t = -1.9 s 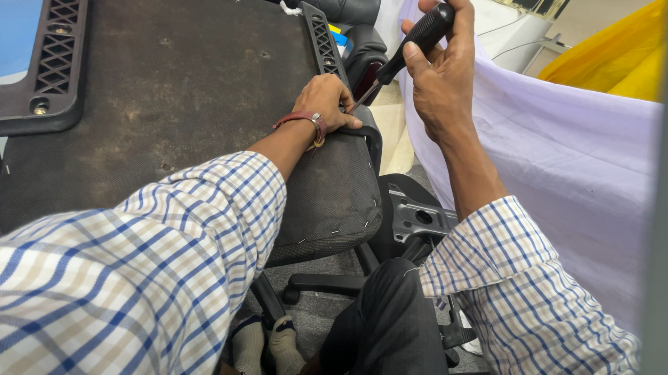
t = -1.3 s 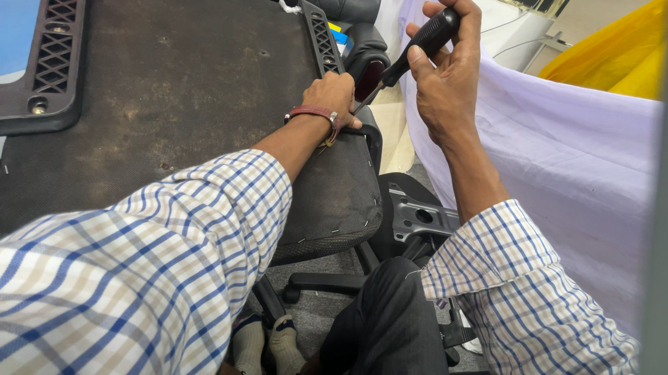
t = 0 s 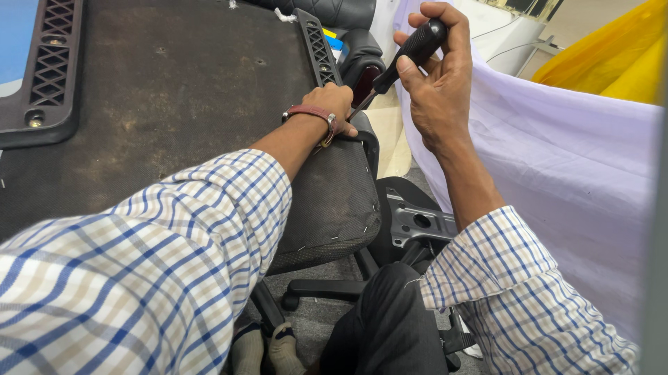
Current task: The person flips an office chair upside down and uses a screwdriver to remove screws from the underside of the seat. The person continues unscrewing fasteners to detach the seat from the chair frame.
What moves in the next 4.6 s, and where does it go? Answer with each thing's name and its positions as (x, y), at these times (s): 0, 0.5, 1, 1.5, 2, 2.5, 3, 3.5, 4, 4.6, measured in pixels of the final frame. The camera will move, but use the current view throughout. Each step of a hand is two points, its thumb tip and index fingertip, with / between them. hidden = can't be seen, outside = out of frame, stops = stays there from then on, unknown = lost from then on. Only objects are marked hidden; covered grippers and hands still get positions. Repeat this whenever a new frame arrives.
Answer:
black-handled screwdriver: (404, 60) (405, 62) (410, 55) (439, 76) (553, 200) (650, 331) outside outside (636, 336) (540, 234)
left hand: (354, 136)/(342, 115) (352, 135)/(340, 118) (351, 117)/(342, 104) (366, 126)/(364, 116) (453, 183)/(451, 174) (531, 292)/(534, 286) outside outside (534, 351)/(539, 347) (466, 268)/(469, 262)
right hand: (400, 66)/(426, 19) (402, 63)/(431, 19) (409, 57)/(443, 15) (448, 64)/(482, 37) (526, 156)/(494, 151) (619, 282)/(579, 265) outside outside (609, 300)/(564, 299) (517, 208)/(482, 215)

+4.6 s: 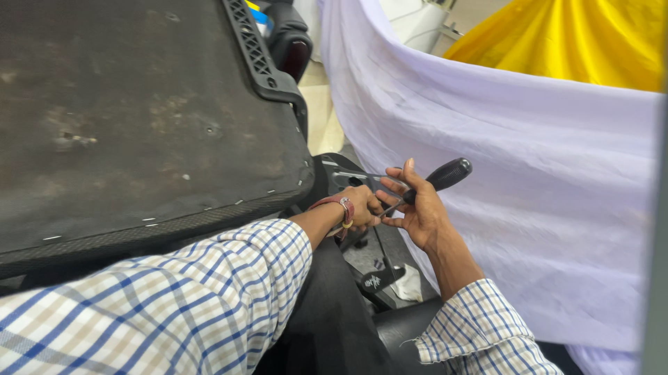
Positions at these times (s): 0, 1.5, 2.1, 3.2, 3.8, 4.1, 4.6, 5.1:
black-handled screwdriver: (430, 183) (283, 86) (314, 74) (310, 69) (324, 51) (315, 46) (314, 15) (308, 19)
black office chair seat with armrests: (110, 99) (110, 99) (63, 111) (22, 110) (13, 122) (19, 122) stops
left hand: (378, 221)/(382, 217) (222, 99)/(221, 89) (278, 109)/(253, 76) (296, 146)/(266, 98) (287, 133)/(263, 96) (263, 89)/(249, 67) (261, 89)/(247, 64) (267, 93)/(260, 63)
right hand: (411, 162)/(388, 173) (239, 62)/(244, 82) (278, 48)/(290, 59) (270, 42)/(283, 55) (278, 29)/(295, 51) (271, 27)/(289, 48) (269, 12)/(287, 34) (262, 19)/(280, 41)

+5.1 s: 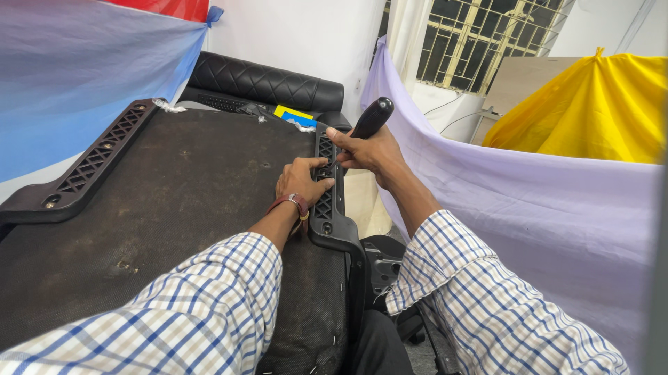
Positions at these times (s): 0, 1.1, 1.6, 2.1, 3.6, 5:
black-handled screwdriver: (364, 127) (351, 118) (340, 110) (341, 110) (341, 110) (355, 109)
left hand: (332, 184)/(326, 161) (326, 166)/(330, 162) (326, 166)/(326, 164) (330, 158)/(338, 147) (331, 162)/(335, 159) (332, 166)/(333, 162)
right hand: (329, 133)/(342, 145) (314, 124)/(341, 144) (316, 108)/(352, 102) (325, 105)/(350, 102) (317, 96)/(352, 103) (332, 97)/(362, 104)

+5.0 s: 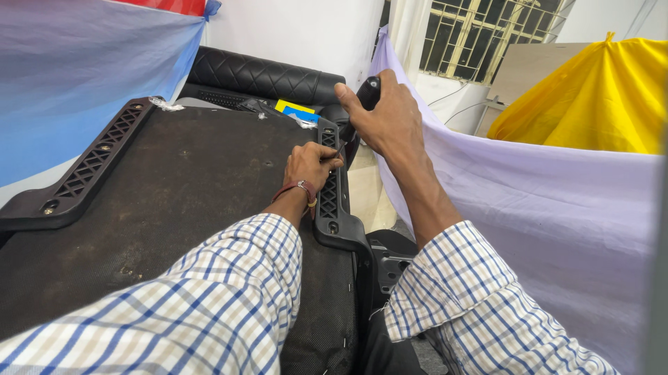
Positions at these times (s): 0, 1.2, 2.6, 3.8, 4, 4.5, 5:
black-handled screwdriver: (363, 104) (343, 106) (346, 104) (348, 100) (352, 98) (352, 92) (355, 94)
left hand: (340, 163)/(340, 158) (339, 147)/(340, 137) (337, 148)/(335, 124) (352, 139)/(346, 107) (350, 137)/(344, 114) (354, 126)/(350, 103) (355, 125)/(353, 101)
right hand: (340, 92)/(370, 99) (343, 86)/(354, 68) (335, 97)/(360, 77) (348, 89)/(363, 66) (348, 88)/(361, 65) (353, 86)/(370, 59) (358, 78)/(372, 58)

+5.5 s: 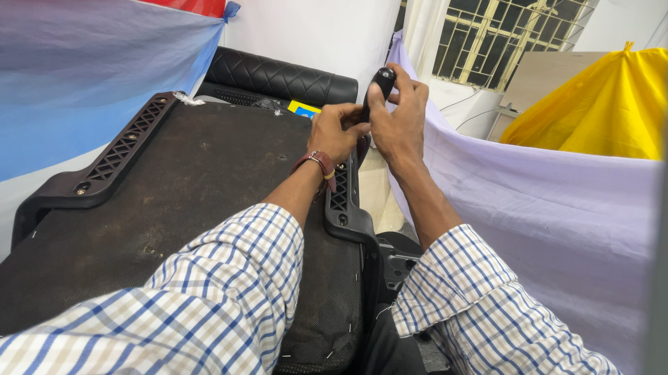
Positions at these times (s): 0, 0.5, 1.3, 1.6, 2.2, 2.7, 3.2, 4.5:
black-handled screwdriver: (374, 97) (370, 99) (379, 101) (378, 104) (379, 107) (374, 106) (377, 106) (380, 110)
left hand: (372, 129)/(369, 107) (369, 131)/(367, 108) (377, 139)/(371, 109) (375, 141)/(367, 118) (373, 146)/(367, 117) (377, 142)/(370, 117) (376, 146)/(370, 115) (369, 147)/(367, 124)
right hand: (369, 87)/(390, 67) (376, 89)/(387, 68) (373, 92)/(397, 71) (374, 90)/(391, 72) (371, 93)/(395, 70) (374, 96)/(391, 69) (376, 94)/(399, 66) (372, 101)/(398, 71)

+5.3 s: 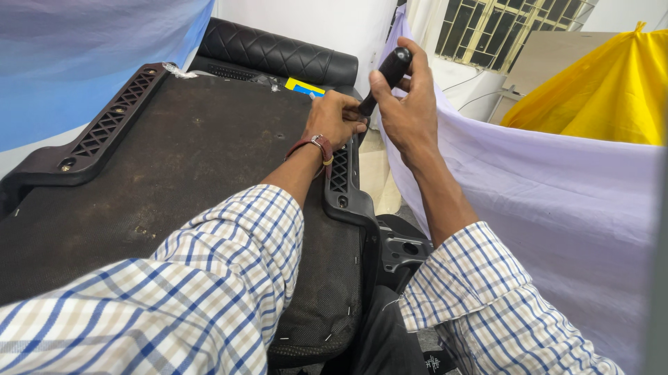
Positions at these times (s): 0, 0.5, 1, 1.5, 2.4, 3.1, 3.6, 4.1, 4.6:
black-handled screwdriver: (381, 86) (384, 86) (383, 89) (386, 92) (388, 90) (381, 89) (378, 85) (375, 89) (363, 88)
left hand: (363, 129)/(365, 113) (364, 131)/(365, 117) (365, 136)/(365, 124) (363, 137)/(367, 124) (335, 148)/(351, 132) (340, 149)/(337, 141) (355, 127)/(363, 110) (364, 130)/(367, 102) (366, 125)/(363, 98)
right hand: (374, 74)/(403, 40) (380, 76)/(403, 47) (377, 79)/(401, 48) (383, 85)/(412, 52) (392, 94)/(417, 42) (383, 78)/(409, 35) (386, 71)/(406, 29) (387, 78)/(396, 37) (360, 88)/(379, 53)

